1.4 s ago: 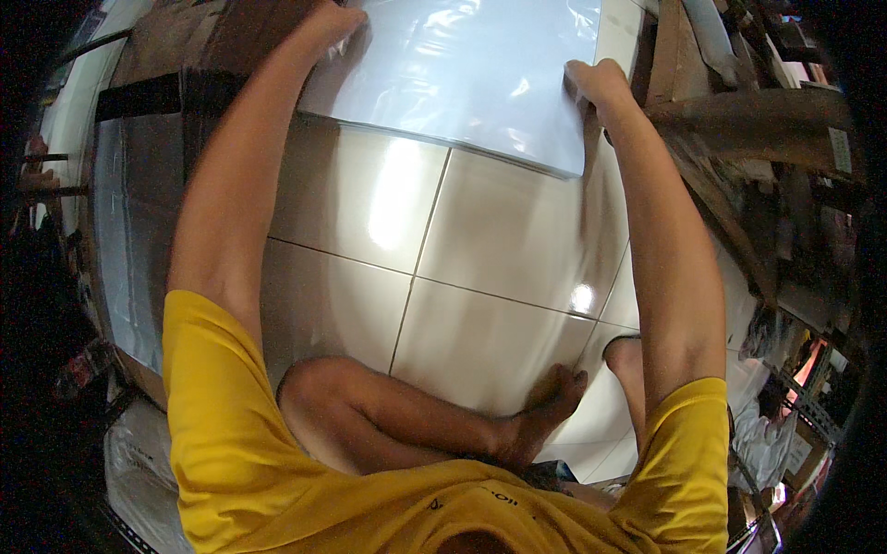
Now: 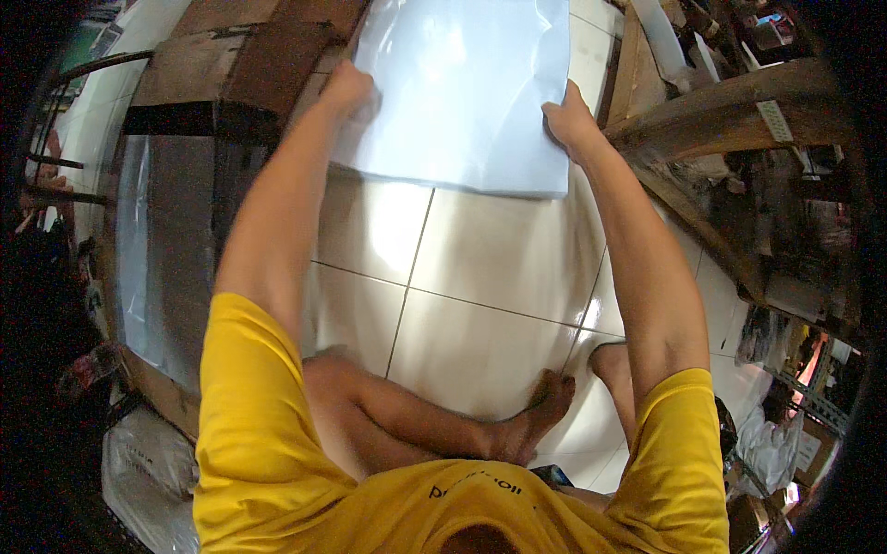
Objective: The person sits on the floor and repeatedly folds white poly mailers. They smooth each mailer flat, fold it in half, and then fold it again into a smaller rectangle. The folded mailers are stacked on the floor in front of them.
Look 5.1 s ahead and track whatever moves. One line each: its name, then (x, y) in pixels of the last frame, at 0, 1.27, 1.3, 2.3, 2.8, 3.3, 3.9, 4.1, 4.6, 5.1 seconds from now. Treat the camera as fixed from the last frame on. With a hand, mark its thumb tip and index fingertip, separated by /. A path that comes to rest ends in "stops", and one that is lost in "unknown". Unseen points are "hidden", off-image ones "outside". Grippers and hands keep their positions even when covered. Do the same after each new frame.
stack of white poly mailers: (457, 76) (530, 297) (529, 293) (524, 291) (535, 283) (531, 291) (543, 298) (536, 288) (551, 310) (545, 303)
left hand: (372, 81)/(363, 73) (526, 383)/(498, 376) (526, 383)/(499, 376) (469, 342)/(462, 333) (459, 315)/(443, 315) (424, 207)/(376, 183) (450, 201)/(424, 189) (447, 205)/(423, 193) (531, 302)/(533, 265) (504, 329)/(503, 280)
right hand: (547, 108)/(561, 88) (630, 274)/(628, 239) (630, 274)/(627, 239) (598, 200)/(587, 188) (590, 196)/(586, 184) (635, 349)/(637, 351) (596, 371)/(599, 370) (571, 384)/(609, 373) (537, 388)/(581, 369) (541, 392)/(582, 372)

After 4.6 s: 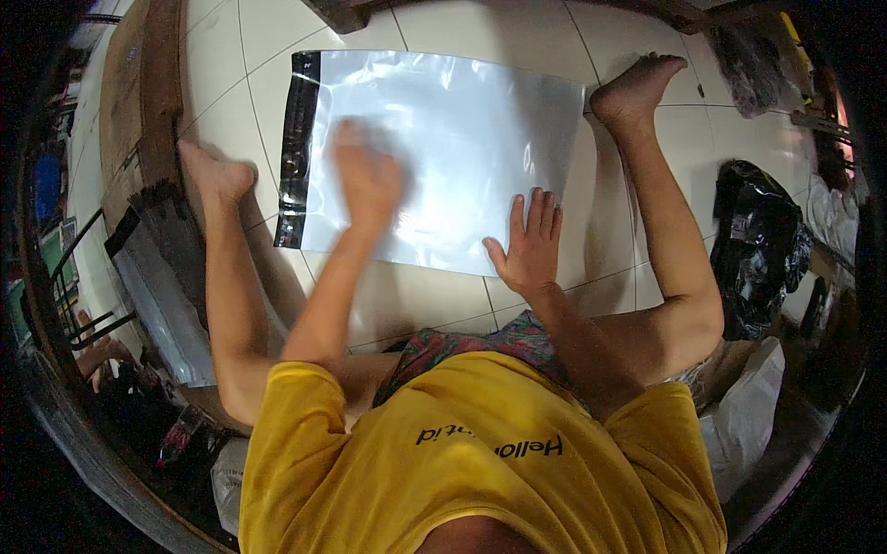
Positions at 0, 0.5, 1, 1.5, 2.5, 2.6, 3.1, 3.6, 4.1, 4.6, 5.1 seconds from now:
left hand: (393, 161)/(366, 132) (405, 200)/(372, 161) (384, 194)/(352, 159) (513, 149)/(505, 105) (514, 216)/(519, 170) (547, 292)/(561, 245) (539, 299)/(536, 267) (540, 296)/(554, 258) (542, 296)/(558, 256) (530, 290)/(546, 249) (422, 250)/(422, 233)
right hand: (489, 240)/(522, 198) (494, 242)/(524, 201) (516, 133)/(553, 91) (509, 142)/(543, 96) (523, 130)/(544, 92) (521, 128)/(543, 90) (490, 257)/(472, 209) (520, 138)/(515, 89) (533, 113)/(531, 69) (520, 168)/(518, 128) (472, 256)/(468, 241)

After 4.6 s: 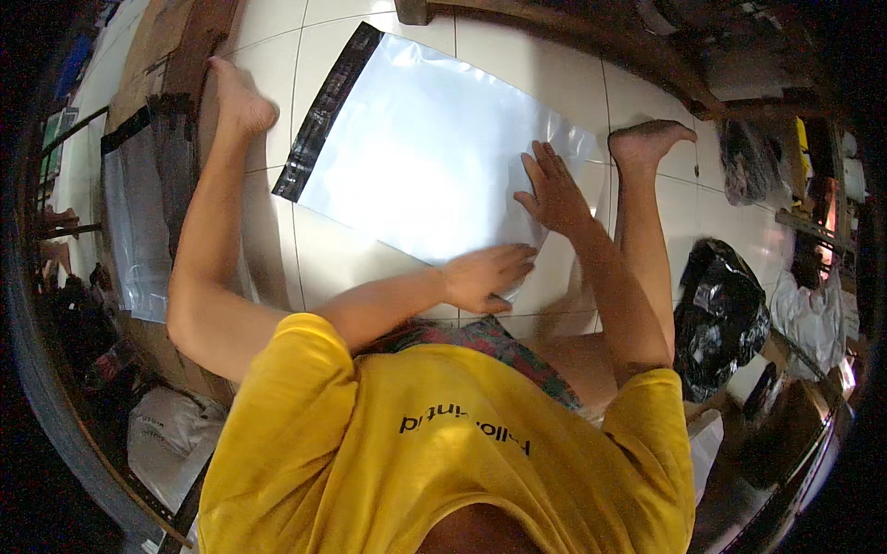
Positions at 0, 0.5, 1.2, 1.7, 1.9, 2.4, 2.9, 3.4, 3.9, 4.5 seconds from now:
stack of white poly mailers: (430, 155) (433, 161) (436, 148) (437, 151) (449, 161) (453, 165) (457, 159) (450, 181) (449, 178) (446, 136)
left hand: (500, 307)/(524, 272) (407, 245)/(412, 229) (385, 214)/(397, 199) (308, 187)/(316, 174) (317, 191)/(320, 173) (330, 182)/(320, 151) (325, 209)/(336, 183) (336, 166)/(316, 163) (390, 230)/(403, 185) (447, 164)/(427, 158)
right hand: (518, 195)/(526, 158) (452, 263)/(452, 248) (492, 260)/(494, 248) (518, 271)/(519, 255) (550, 258)/(555, 243) (532, 265)/(524, 229) (540, 252)/(544, 216) (558, 222)/(577, 198) (524, 243)/(514, 201) (503, 186)/(487, 124)

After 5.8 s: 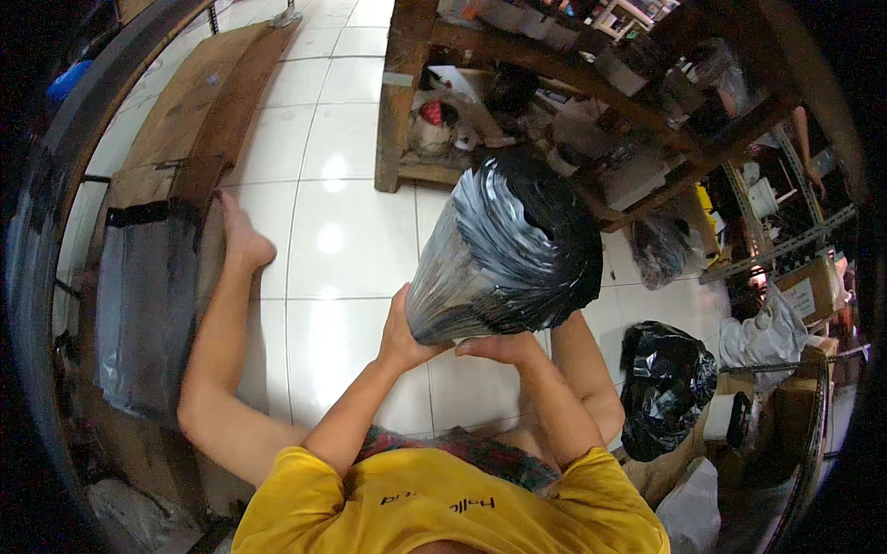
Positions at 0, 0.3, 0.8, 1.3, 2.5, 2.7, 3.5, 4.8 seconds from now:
stack of white poly mailers: (488, 263) (487, 266) (502, 281) (492, 270) (504, 281) (505, 286) (510, 277) (500, 259)
right hand: (449, 361)/(450, 311) (429, 337)/(439, 297) (452, 347)/(457, 298) (599, 156)/(589, 64) (485, 112)/(488, 62) (410, 156)/(443, 111) (511, 139)/(498, 71) (634, 159)/(642, 136)

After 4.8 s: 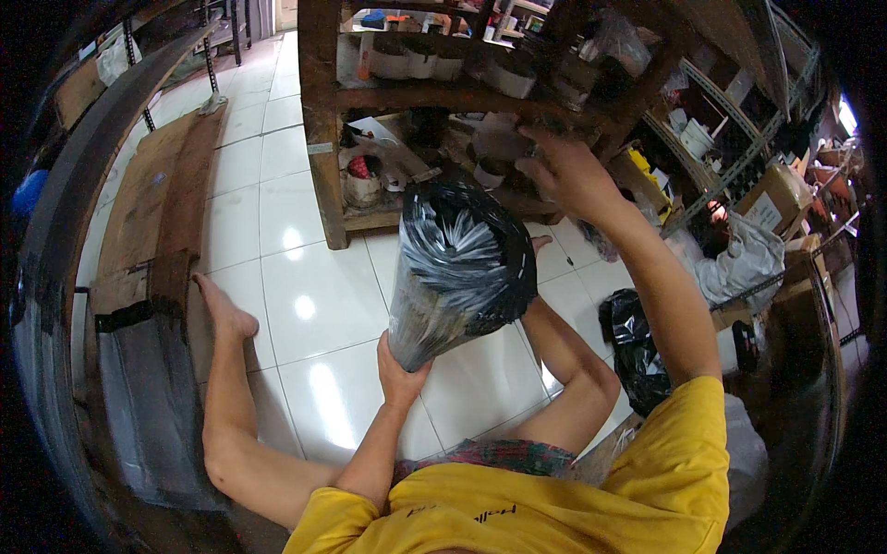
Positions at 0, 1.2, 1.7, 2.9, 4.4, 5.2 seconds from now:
stack of white poly mailers: (450, 277) (469, 289) (455, 287) (462, 294) (446, 282) (385, 280)
left hand: (431, 359)/(384, 329) (431, 358)/(383, 331) (427, 360)/(377, 329) (428, 360)/(377, 332) (420, 356)/(375, 325) (401, 357)/(376, 339)
right hand: (521, 153)/(526, 130) (384, 186)/(374, 123) (371, 221)/(366, 144) (327, 205)/(333, 151) (395, 195)/(357, 113) (472, 246)/(448, 212)

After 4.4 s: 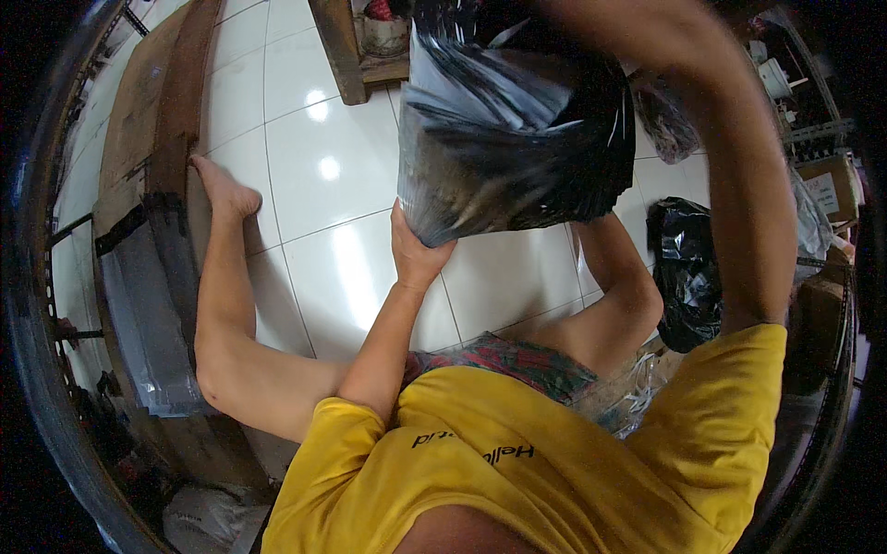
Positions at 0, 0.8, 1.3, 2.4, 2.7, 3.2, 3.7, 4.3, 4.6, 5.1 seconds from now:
stack of white poly mailers: (492, 145) (417, 136) (372, 230) (399, 221) (388, 241) (389, 245) (383, 240) (391, 230) (405, 220) (405, 218)
left hand: (451, 229)/(401, 190) (429, 228)/(402, 205) (407, 269)/(371, 265) (446, 261)/(420, 255) (391, 303)/(359, 297) (364, 287)/(310, 269) (333, 294)/(320, 302) (352, 292)/(345, 292) (390, 285)/(376, 290) (364, 276)/(360, 279)
right hand: outside (538, 105)/(506, 61) (382, 216)/(384, 202) (446, 225)/(447, 214) (449, 227)/(453, 213) (456, 222)/(461, 207) (455, 220)/(456, 196) (459, 179)/(453, 160) (462, 148)/(451, 136) (454, 140)/(450, 133)

